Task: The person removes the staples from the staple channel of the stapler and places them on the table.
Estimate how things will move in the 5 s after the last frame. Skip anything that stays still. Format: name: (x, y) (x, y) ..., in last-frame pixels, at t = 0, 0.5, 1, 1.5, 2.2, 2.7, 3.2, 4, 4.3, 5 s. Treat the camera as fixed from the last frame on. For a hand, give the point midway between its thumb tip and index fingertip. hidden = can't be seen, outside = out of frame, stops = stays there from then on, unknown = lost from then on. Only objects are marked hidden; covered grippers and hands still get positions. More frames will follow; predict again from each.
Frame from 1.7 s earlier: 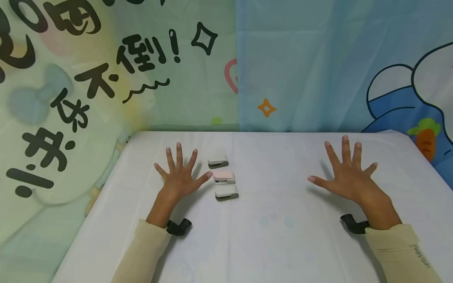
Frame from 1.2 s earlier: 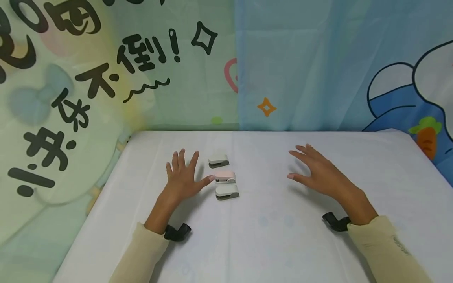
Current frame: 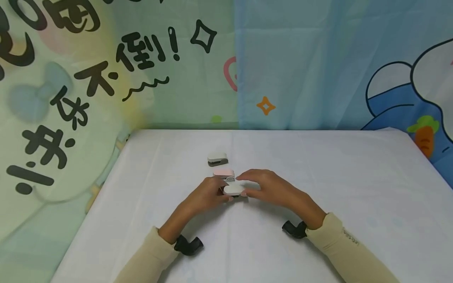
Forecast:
white and grey mini stapler: (234, 190) (244, 187) (246, 189) (249, 187) (256, 184) (255, 180) (250, 184) (253, 182) stops
small strip of staples: hidden hidden hidden hidden hidden hidden (246, 183) (252, 182) (255, 175) (273, 156)
left hand: (240, 194) (248, 190) (254, 195) (255, 192) (254, 187) (255, 183) (257, 181) (260, 181) (259, 181) (255, 184)
right hand: (248, 186) (253, 189) (254, 190) (258, 186) (275, 182) (271, 177) (256, 184) (262, 182) (266, 175) (282, 156)

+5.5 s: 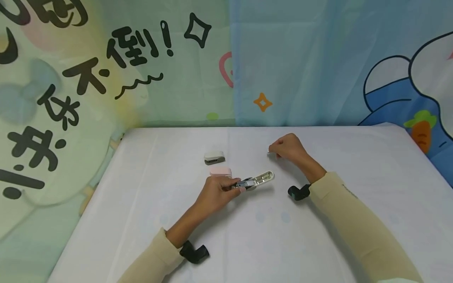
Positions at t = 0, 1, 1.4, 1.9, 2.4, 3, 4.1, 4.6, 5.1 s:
white and grey mini stapler: (253, 182) (251, 181) (249, 177) (255, 176) (277, 163) (321, 151) (323, 156) stops
pink mini stapler: (221, 172) (221, 172) (221, 172) hidden hidden (227, 172) (221, 170) (249, 181) (248, 184)
left hand: (251, 184) (249, 182) (248, 178) (251, 175) (246, 171) (239, 177) (228, 172) (254, 182) (258, 185)
right hand: (280, 151) (280, 152) (272, 156) (275, 168) (300, 154) (341, 145) (310, 136) (259, 178) (259, 184)

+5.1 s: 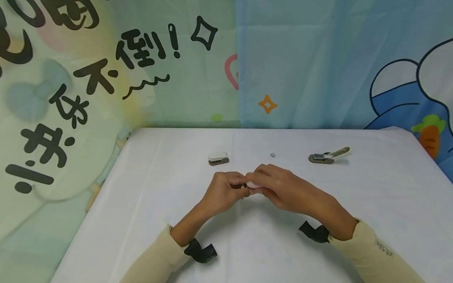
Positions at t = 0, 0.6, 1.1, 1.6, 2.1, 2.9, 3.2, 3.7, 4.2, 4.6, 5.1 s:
pink mini stapler: (251, 185) (258, 179) (256, 174) (248, 178) (244, 179) (248, 167) (241, 163) (247, 166) (247, 166) (248, 167) (253, 171)
small strip of staples: hidden (244, 181) (241, 176) (245, 178) (245, 179) (272, 161) (276, 158) (273, 163) stops
left hand: (261, 187) (258, 182) (254, 176) (257, 178) (257, 179) (246, 171) (241, 167) (244, 169) (244, 170) (246, 171) (250, 175)
right hand: (262, 185) (277, 179) (273, 171) (258, 182) (258, 182) (282, 162) (286, 159) (283, 161) (283, 162) (287, 161) (292, 159)

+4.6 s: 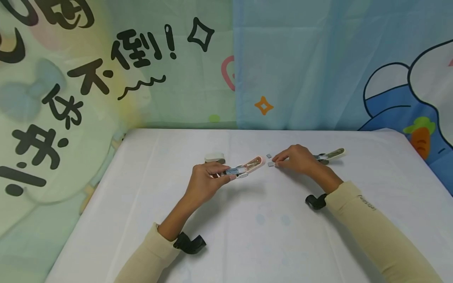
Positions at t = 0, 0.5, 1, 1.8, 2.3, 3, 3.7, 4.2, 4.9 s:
pink mini stapler: (245, 168) (253, 169) (252, 172) (289, 179) (313, 172) stops
left hand: (243, 172) (247, 176) (250, 178) (291, 182) (310, 176) (307, 173) (256, 138) (222, 154) (222, 163)
right hand: (283, 162) (288, 160) (274, 168) (317, 170) (340, 166) (344, 156) (292, 147) (240, 154) (222, 160)

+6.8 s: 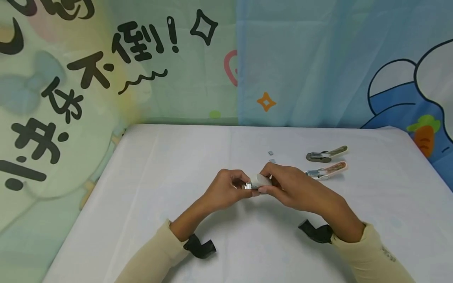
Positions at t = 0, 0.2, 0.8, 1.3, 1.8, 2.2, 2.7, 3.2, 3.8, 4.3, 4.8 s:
white and grey mini stapler: (258, 182) (258, 181) (270, 181) (250, 180) (248, 182) (246, 182) (247, 182) (247, 180) (245, 158) (248, 160) (252, 164)
small strip of staples: hidden hidden hidden hidden (251, 181) (251, 181) (251, 180) (252, 177) (277, 158) (270, 169) (271, 168)
left hand: (263, 190) (264, 189) (265, 184) (262, 181) (266, 182) (263, 181) (262, 181) (261, 179) (245, 164) (248, 165) (250, 168)
right hand: (268, 187) (267, 182) (286, 178) (264, 185) (264, 184) (262, 184) (260, 182) (262, 180) (285, 160) (279, 167) (280, 168)

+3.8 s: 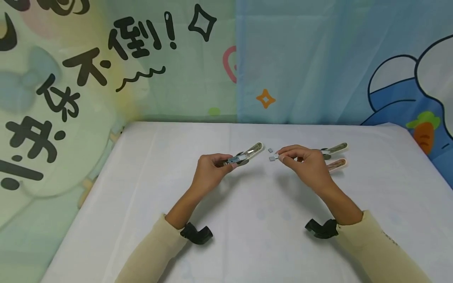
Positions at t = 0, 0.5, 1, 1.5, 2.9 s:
white and grey mini stapler: (244, 156) (248, 158) (252, 162) (253, 163) (305, 190)
small strip of staples: (277, 156) (270, 167) (271, 166) stops
left hand: (245, 162) (247, 163) (249, 166) (251, 168) (299, 194)
right hand: (285, 158) (279, 165) (279, 166) (288, 165) (326, 181)

